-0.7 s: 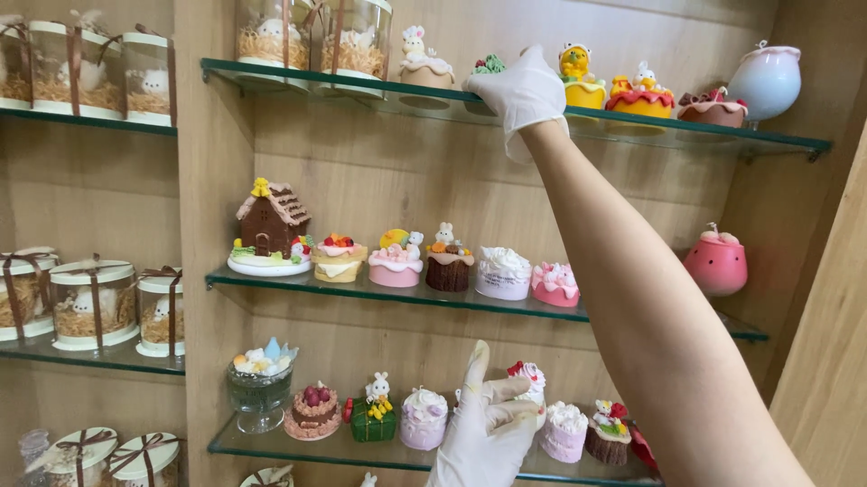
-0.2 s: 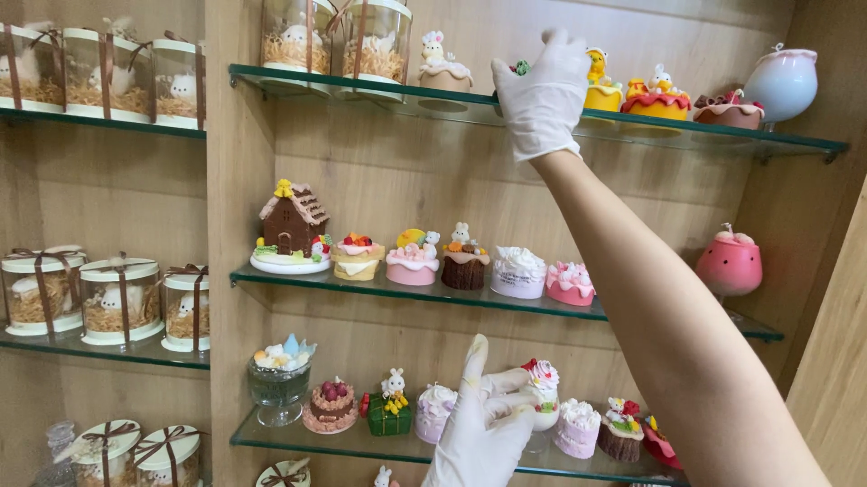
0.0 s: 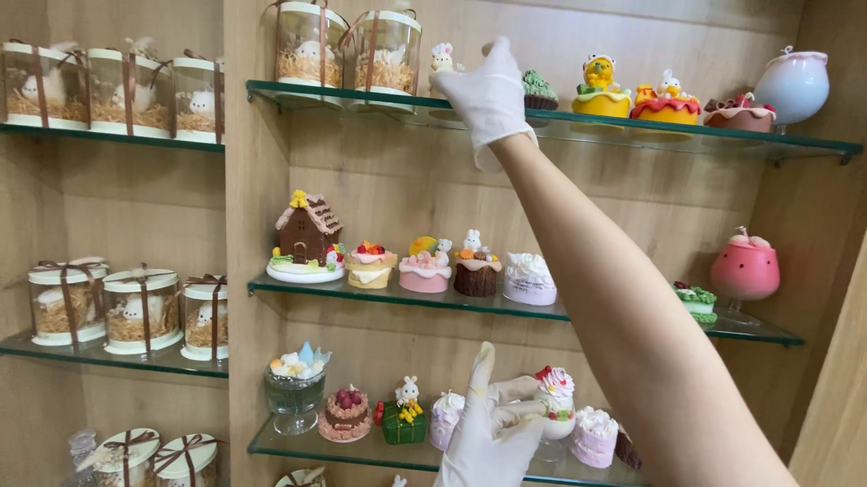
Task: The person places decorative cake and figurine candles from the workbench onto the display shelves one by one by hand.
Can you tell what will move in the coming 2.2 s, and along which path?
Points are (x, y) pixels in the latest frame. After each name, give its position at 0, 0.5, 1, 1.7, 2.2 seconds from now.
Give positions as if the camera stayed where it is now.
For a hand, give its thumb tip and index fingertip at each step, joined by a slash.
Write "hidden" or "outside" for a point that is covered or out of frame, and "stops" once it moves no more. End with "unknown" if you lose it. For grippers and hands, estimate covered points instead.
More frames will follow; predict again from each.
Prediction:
beige cake candle with white bunny: (446, 74) (448, 75) (452, 79) outside hidden
left hand: (533, 425)/(485, 353) (487, 420)/(450, 358) (468, 421)/(452, 358) outside outside
right hand: (441, 78)/(491, 51) (443, 83)/(485, 74) (468, 94)/(482, 85) (859, 464)/(826, 436) outside

